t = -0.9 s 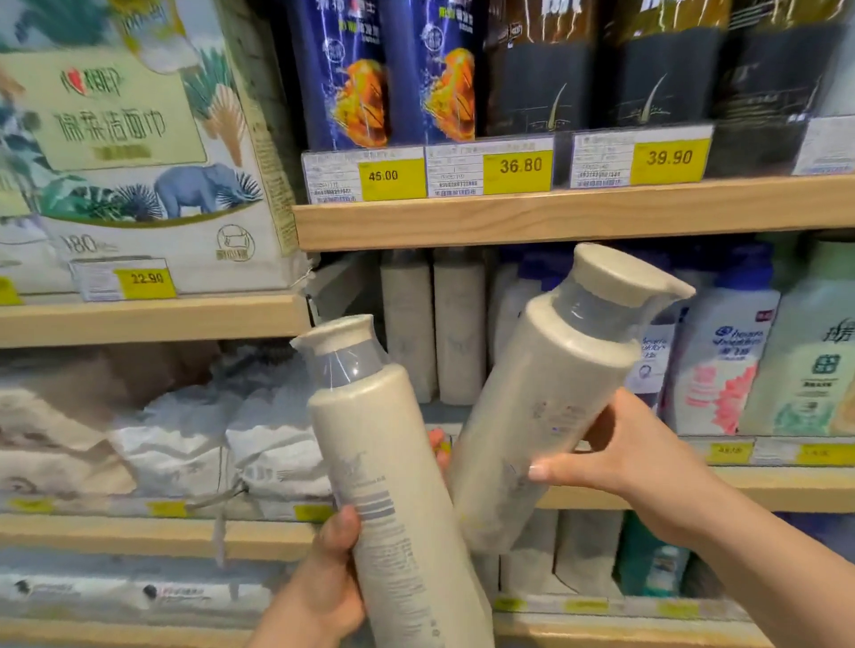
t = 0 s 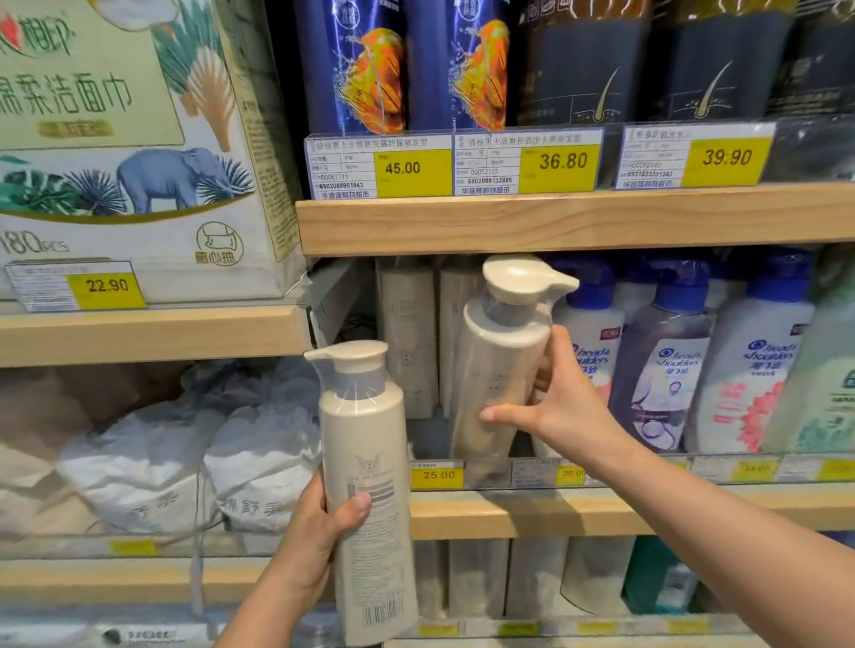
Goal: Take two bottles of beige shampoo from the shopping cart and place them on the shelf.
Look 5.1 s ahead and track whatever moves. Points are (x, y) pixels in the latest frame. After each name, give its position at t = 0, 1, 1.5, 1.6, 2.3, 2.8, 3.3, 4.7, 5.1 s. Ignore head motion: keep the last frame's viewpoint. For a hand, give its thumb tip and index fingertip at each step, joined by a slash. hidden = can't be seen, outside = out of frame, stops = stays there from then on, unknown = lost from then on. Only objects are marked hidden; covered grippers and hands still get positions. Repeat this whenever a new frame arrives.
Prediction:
beige pump shampoo bottle: (366, 494) (369, 499) (371, 499) (371, 499) (381, 471) (404, 466) (431, 392) (425, 360) (409, 368)
left hand: (385, 548)/(382, 469) (386, 573)/(388, 479) (392, 569)/(389, 480) (393, 566)/(390, 479) (405, 550)/(397, 440) (352, 454)/(406, 398) (444, 562)/(422, 455) (370, 452)/(376, 441) (375, 457)/(366, 447)
right hand: (475, 417)/(510, 344) (448, 375)/(487, 263) (466, 381)/(482, 314) (465, 380)/(478, 306) (405, 487)/(418, 390) (395, 561)/(398, 393) (473, 485)/(453, 319) (396, 420)/(437, 309) (380, 416)/(419, 309)

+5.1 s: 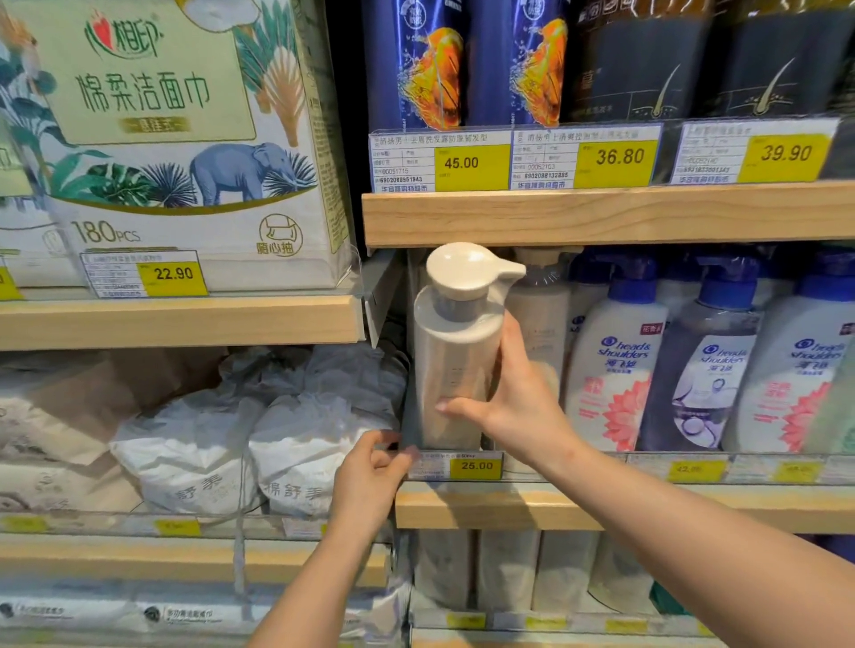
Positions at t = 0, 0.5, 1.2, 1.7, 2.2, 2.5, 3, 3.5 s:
beige pump shampoo bottle: (541, 347) (541, 347) (541, 347) (525, 355) (511, 351) stops
beige pump shampoo bottle: (457, 358) (451, 359) (444, 358) (442, 357) (440, 356) (439, 355) (450, 350) (450, 350)
left hand: (414, 446)/(404, 436) (428, 426)/(406, 392) (464, 412)/(424, 347) (459, 433)/(422, 355) (455, 434)/(425, 360) (455, 434)/(423, 368) (468, 373)/(413, 321) (502, 391)/(473, 327)
right hand: (428, 404)/(465, 301) (424, 388)/(470, 349) (534, 355)/(553, 295) (501, 384)/(547, 322) (489, 384)/(533, 320) (491, 389)/(532, 316) (618, 307)/(659, 253) (606, 288)/(620, 269)

